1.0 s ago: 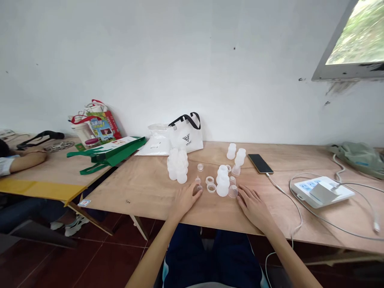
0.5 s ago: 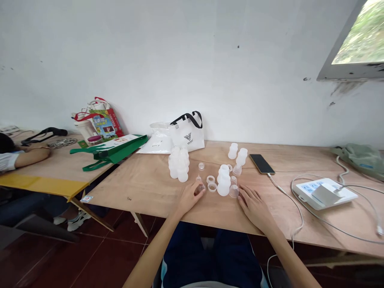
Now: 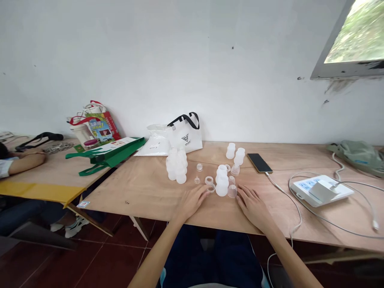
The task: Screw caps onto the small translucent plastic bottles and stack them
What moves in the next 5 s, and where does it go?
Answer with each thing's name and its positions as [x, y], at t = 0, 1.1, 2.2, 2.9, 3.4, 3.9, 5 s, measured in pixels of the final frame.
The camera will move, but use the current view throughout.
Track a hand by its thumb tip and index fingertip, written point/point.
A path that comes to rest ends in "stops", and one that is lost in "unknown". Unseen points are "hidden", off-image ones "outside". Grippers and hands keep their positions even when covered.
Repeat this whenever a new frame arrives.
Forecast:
translucent screw collar ring: [211, 188] [208, 191] [206, 192] [206, 196] [206, 197] [208, 196] [207, 199]
left hand: [208, 192]/[211, 187] [210, 197]/[207, 198] [200, 194]/[205, 192] [207, 195]/[205, 197] [207, 196]/[201, 199] [208, 191]/[206, 201] [211, 193]/[210, 198]
right hand: [238, 197]/[234, 189] [228, 212]/[217, 207] [210, 198]/[208, 199] [211, 202]/[206, 191] [210, 200]/[204, 191] [209, 197]/[205, 190] [209, 196]/[208, 193]

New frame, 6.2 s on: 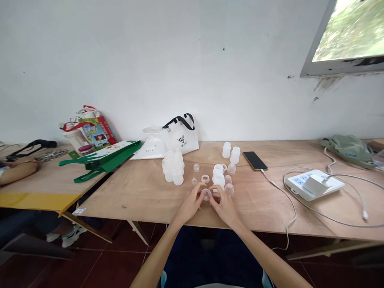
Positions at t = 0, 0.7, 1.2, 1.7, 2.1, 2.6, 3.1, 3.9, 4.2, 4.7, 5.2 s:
left hand: [206, 191]/[208, 189] [209, 195]/[210, 197] [207, 194]/[211, 197] [207, 194]/[212, 197] [207, 194]/[211, 196] [209, 196]/[208, 196] [207, 197]/[213, 196] [208, 193]/[209, 196] [208, 193]/[208, 196] [208, 196]/[207, 199] [208, 195]/[205, 199]
right hand: [208, 194]/[207, 192] [208, 196]/[211, 199] [209, 196]/[210, 198] [210, 197]/[210, 196] [211, 198]/[210, 197] [211, 197]/[210, 194] [210, 195]/[210, 195] stops

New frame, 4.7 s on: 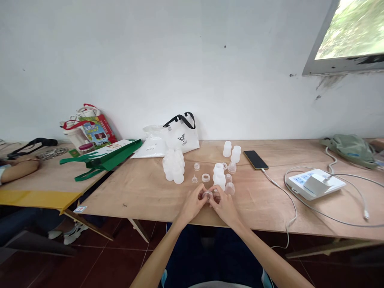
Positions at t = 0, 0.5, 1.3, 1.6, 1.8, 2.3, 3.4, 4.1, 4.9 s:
left hand: [209, 194]/[207, 198] [208, 194]/[205, 198] [207, 192]/[213, 193] [208, 192]/[213, 195] [207, 192]/[213, 190] [206, 191]/[209, 195] [206, 195]/[201, 202] [207, 195]/[202, 201] [207, 189]/[201, 192]
right hand: [208, 195]/[209, 195] [209, 195]/[208, 195] [209, 196]/[209, 195] [209, 195]/[209, 196] [210, 195]/[210, 195] [207, 194]/[209, 194] [208, 195]/[206, 193] [210, 196]/[207, 194] [208, 198]/[203, 188]

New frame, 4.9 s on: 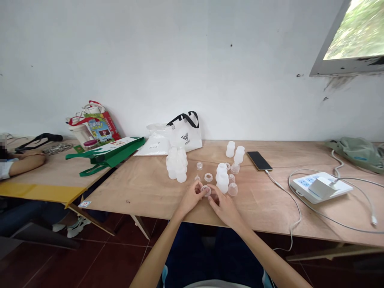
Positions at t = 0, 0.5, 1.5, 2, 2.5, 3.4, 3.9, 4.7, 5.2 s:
small translucent plastic bottle: [223, 183] [223, 183] [223, 183] [221, 184] [220, 185] [216, 196] stops
left hand: [209, 189]/[203, 191] [209, 188]/[210, 191] [207, 185]/[210, 183] [211, 194]/[211, 184] [210, 187]/[207, 182] [212, 189]/[208, 184] [213, 190]/[202, 187] [212, 197]/[208, 181] [206, 188]/[204, 181]
right hand: [210, 197]/[206, 187] [210, 198]/[205, 186] [218, 195]/[209, 190] [221, 188]/[219, 174] [218, 189]/[221, 181] [212, 200]/[211, 189] [218, 197]/[212, 185] stops

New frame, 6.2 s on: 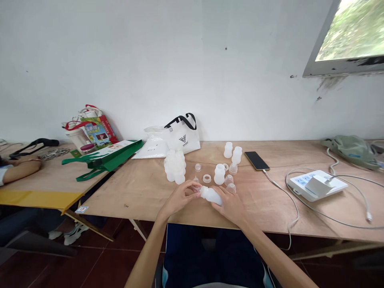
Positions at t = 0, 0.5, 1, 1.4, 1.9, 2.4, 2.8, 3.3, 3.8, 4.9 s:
clear silicone bottle nipple: [199, 190] [199, 191] [200, 191] [199, 191] [200, 191] [198, 192] [214, 176] [209, 181] [207, 181] [199, 189]
translucent screw collar ring: [204, 192] [204, 192] [204, 193] [203, 193] [204, 192] [203, 193] [217, 180] [211, 184] [210, 184] [203, 192]
small translucent plastic bottle: [214, 196] [214, 197] [214, 197] [213, 197] [214, 196] [213, 197] [224, 188] [219, 193] [218, 191] [213, 198]
clear dome bottle cap: [232, 188] [232, 188] [232, 188] [232, 188] [232, 188] [232, 188] [218, 192] [202, 197] [195, 183] [198, 189]
left hand: [202, 193]/[203, 189] [202, 192]/[202, 190] [202, 193]/[202, 191] [202, 192]/[202, 189] [202, 193]/[201, 191] [196, 181]/[201, 186] [197, 188]/[199, 192] [210, 203]/[209, 194] [197, 182]/[196, 180] [207, 188]/[204, 187]
right hand: [215, 200]/[210, 190] [214, 200]/[210, 191] [214, 201]/[209, 192] [214, 201]/[209, 192] [214, 201]/[209, 191] [214, 200]/[209, 191] [220, 189]/[222, 181] [211, 199]/[210, 190] [213, 194]/[214, 186] [214, 202]/[210, 192]

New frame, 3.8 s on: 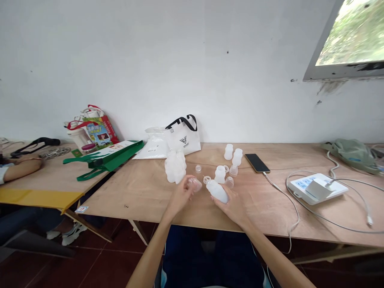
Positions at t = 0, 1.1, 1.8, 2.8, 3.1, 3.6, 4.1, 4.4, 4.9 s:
clear silicone bottle nipple: [207, 182] [200, 191] [203, 191] [198, 188] [169, 181] [164, 177] hidden hidden hidden
translucent screw collar ring: [211, 186] [204, 193] [206, 193] [202, 192] [176, 183] [164, 181] [167, 176] stops
small translucent plastic bottle: [219, 193] [214, 200] [216, 201] [212, 203] [189, 190] [165, 191] [170, 185] stops
clear dome bottle cap: [196, 185] [199, 190] [203, 192] [199, 189] [169, 181] [164, 176] [166, 172] stops
left hand: [198, 184]/[196, 181] [207, 189]/[204, 189] [215, 198]/[205, 189] [207, 195]/[201, 186] [179, 183]/[170, 175] [170, 181]/[164, 176] [172, 178]/[166, 172] [173, 180]/[166, 175] [190, 184]/[179, 196]
right hand: [213, 196]/[214, 187] [214, 204]/[210, 194] [215, 204]/[212, 194] [208, 209]/[206, 191] [207, 211]/[201, 195] [207, 209]/[201, 203] [207, 207]/[201, 202] [209, 203]/[204, 203] [209, 204]/[206, 204]

